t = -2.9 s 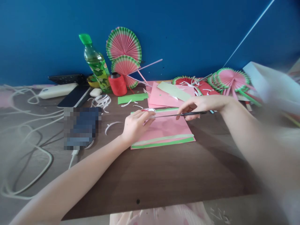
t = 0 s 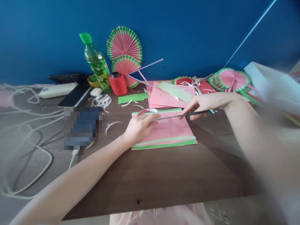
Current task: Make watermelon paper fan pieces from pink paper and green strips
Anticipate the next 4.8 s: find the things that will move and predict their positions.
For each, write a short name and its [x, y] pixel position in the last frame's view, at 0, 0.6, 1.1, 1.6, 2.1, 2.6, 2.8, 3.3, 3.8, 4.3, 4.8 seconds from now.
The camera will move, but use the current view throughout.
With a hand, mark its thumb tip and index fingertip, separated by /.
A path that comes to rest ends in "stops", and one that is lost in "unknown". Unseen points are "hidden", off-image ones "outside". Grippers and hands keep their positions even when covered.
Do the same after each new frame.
black-handled scissors: [184, 115] [194, 91] [188, 95] stops
white double-sided tape roll: [149, 113] [148, 113] [149, 103] [153, 106] [153, 109] [153, 110] [153, 110] [154, 111] [150, 109] stops
left hand: [156, 122]/[160, 117] [152, 119]/[154, 110] [147, 104]/[149, 99] [155, 110]/[154, 103] [159, 112]/[154, 105] [158, 113]/[155, 107] [158, 114]/[155, 107] [157, 114]/[156, 110] [153, 109]/[154, 105] [157, 115]/[156, 106] [154, 113]/[157, 103]
right hand: [189, 120]/[180, 120] [193, 98]/[187, 94] [192, 96]/[187, 94] [171, 95]/[164, 92] [161, 109]/[151, 107] [159, 112]/[158, 115] [159, 112]/[159, 116] [159, 112]/[159, 116] [158, 118]/[155, 122] [159, 113]/[159, 116] [159, 115]/[158, 117]

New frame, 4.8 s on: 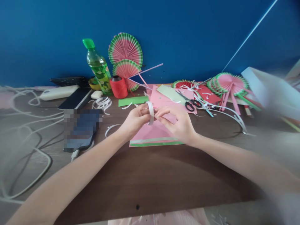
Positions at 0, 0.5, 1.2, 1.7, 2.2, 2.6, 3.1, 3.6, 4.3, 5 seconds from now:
white double-sided tape roll: [150, 112] [147, 110] [151, 113] [148, 111] [152, 112] [155, 114] [152, 110] [138, 113] stops
long pale green paper strip: [161, 139] [161, 139] [161, 139] [161, 139] [161, 139] [161, 139] [161, 139] [161, 139] [153, 128] [150, 127]
short piece of white tape: hidden hidden hidden hidden hidden [166, 110] [170, 111] [168, 105] [166, 108] [157, 121]
left hand: [154, 116]/[157, 106] [154, 114]/[153, 104] [156, 116]/[158, 105] [151, 112]/[154, 110] [155, 117]/[161, 117] [155, 115]/[160, 118] [148, 113]/[154, 115] [152, 133]/[150, 131] [148, 120]/[154, 122] [145, 119]/[152, 117]
right hand: [159, 118]/[158, 120] [157, 123]/[156, 125] [164, 111]/[162, 113] [159, 121]/[158, 123] [166, 108]/[167, 108] [170, 104]/[172, 107] [173, 95]/[175, 102] [172, 98]/[172, 103] [170, 99]/[172, 100] [158, 116]/[165, 117]

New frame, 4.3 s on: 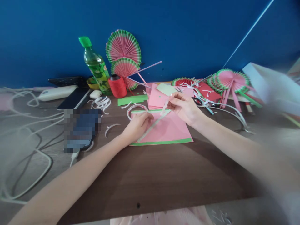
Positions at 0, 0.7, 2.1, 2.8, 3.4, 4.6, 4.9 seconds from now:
white double-sided tape roll: [137, 112] [137, 112] [137, 112] [137, 112] [137, 112] [137, 112] [141, 106]
short piece of white tape: [165, 107] [156, 120] [157, 120] [158, 120] [158, 119] hidden hidden
left hand: [148, 119]/[153, 121] [144, 118]/[152, 116] [151, 123]/[156, 124] [152, 123]/[155, 125] [152, 124]/[155, 125] [144, 120]/[143, 117] [143, 113]/[142, 111]
right hand: [169, 98]/[171, 99] [158, 115]/[164, 115] [160, 117]/[163, 117] [160, 117]/[164, 117] [162, 116]/[165, 117] [173, 110]/[166, 107] [163, 120]/[156, 124]

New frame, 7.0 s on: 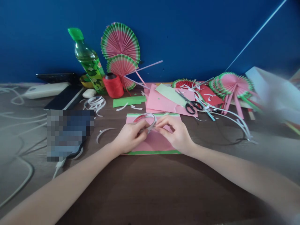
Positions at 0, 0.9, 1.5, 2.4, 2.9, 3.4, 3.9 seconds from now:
white double-sided tape roll: [147, 122] [132, 117] [129, 119] stops
long pale green paper strip: hidden [149, 127] [155, 122] [154, 126] stops
short piece of white tape: hidden [164, 115] [165, 113] [164, 116] [160, 120] stops
left hand: [145, 131]/[148, 132] [142, 123]/[140, 125] [152, 134]/[156, 130] [150, 134]/[156, 129] stops
right hand: [157, 128]/[158, 130] [169, 110]/[169, 111] [171, 107]/[171, 109] [166, 111]/[167, 114] [162, 117]/[164, 118] stops

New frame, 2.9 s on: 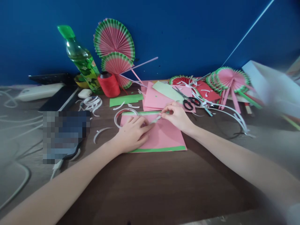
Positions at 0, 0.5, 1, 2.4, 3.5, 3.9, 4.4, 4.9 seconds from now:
long pale green paper strip: [150, 126] [150, 126] [150, 126] [146, 139] [139, 150] [138, 148] stops
left hand: [148, 133]/[154, 125] [148, 134]/[155, 125] [148, 134]/[155, 126] [147, 122]/[150, 115] [154, 126]/[155, 137] [156, 127]/[158, 137] [153, 124]/[153, 128] [155, 127]/[157, 129]
right hand: [159, 115]/[161, 116] [159, 115]/[161, 116] [160, 116]/[163, 116] [160, 112]/[160, 112] [162, 113]/[157, 123] [159, 116]/[156, 123] [166, 108]/[157, 111] [157, 114]/[157, 116]

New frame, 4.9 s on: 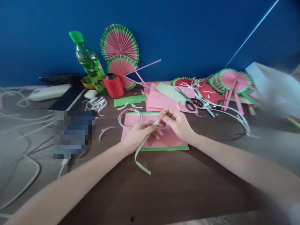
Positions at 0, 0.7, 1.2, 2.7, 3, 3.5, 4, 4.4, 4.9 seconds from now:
long pale green paper strip: [141, 144] [139, 153] [139, 153] [139, 151] [143, 145] [146, 142] [161, 124] [159, 118] [158, 115]
short piece of white tape: [158, 121] [156, 121] [156, 123] [173, 98] [190, 88] hidden hidden hidden hidden
left hand: [159, 126]/[161, 128] [157, 126]/[162, 125] [156, 128]/[163, 128] [154, 125]/[160, 125] [153, 121]/[156, 126] [156, 120]/[154, 129] [164, 133]/[165, 133] [159, 128]/[160, 130] [157, 127]/[160, 129]
right hand: [160, 114]/[160, 116] [158, 121]/[157, 124] [159, 123]/[158, 126] [177, 97]/[176, 98] [195, 85]/[194, 87] [158, 115]/[157, 119] [169, 103]/[170, 109] [175, 101]/[174, 107] [159, 124]/[154, 124]

